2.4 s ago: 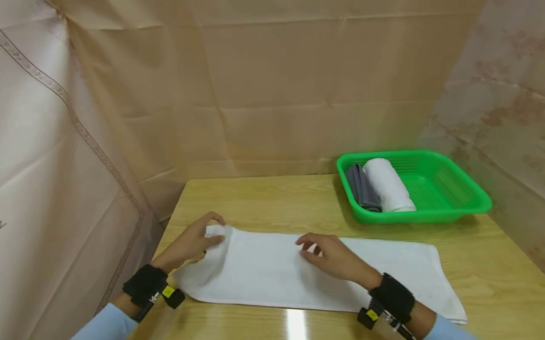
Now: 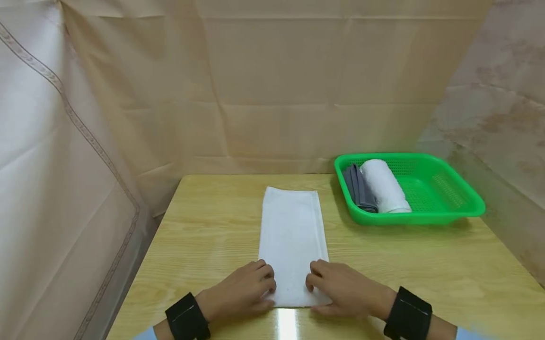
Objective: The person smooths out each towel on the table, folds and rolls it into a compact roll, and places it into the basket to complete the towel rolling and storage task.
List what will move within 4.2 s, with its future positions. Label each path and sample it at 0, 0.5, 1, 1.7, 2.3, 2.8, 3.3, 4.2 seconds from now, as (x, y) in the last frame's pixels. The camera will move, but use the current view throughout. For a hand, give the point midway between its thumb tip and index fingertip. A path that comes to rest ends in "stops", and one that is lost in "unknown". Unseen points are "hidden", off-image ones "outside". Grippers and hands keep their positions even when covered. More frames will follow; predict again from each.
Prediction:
white hand towel: (293, 247) (293, 242) stops
left hand: (276, 298) (275, 282) (269, 286) (271, 275) (272, 267) (270, 273) (269, 268) (270, 267)
right hand: (310, 297) (321, 285) (319, 284) (322, 275) (324, 267) (322, 276) (322, 272) (325, 269)

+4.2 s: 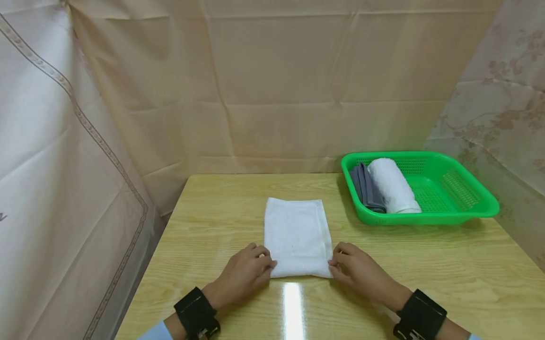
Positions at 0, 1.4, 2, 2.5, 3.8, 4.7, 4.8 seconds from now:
white hand towel: (297, 240) (297, 245) (297, 247) (297, 249) (297, 253) stops
left hand: (276, 268) (273, 268) (272, 268) (271, 259) (273, 255) (273, 260) (272, 260)
right hand: (332, 270) (332, 266) (331, 269) (329, 258) (328, 254) (326, 260) (325, 261)

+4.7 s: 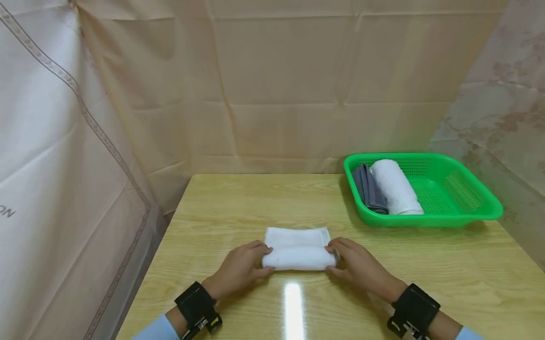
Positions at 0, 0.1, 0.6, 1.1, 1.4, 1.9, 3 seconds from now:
left hand: (274, 259) (274, 259) (275, 253) (274, 252) (276, 258) (279, 250) (283, 250)
right hand: (327, 261) (327, 261) (328, 254) (326, 253) (328, 256) (328, 251) (311, 248)

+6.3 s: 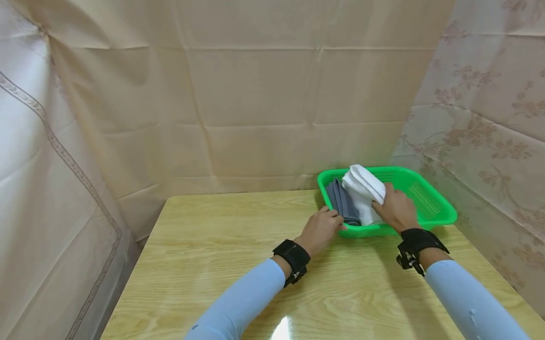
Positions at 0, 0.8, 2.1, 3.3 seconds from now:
white hand towel: (368, 185) (382, 184) (390, 189) (389, 195)
right hand: (381, 193) (395, 196) (402, 204) (403, 203)

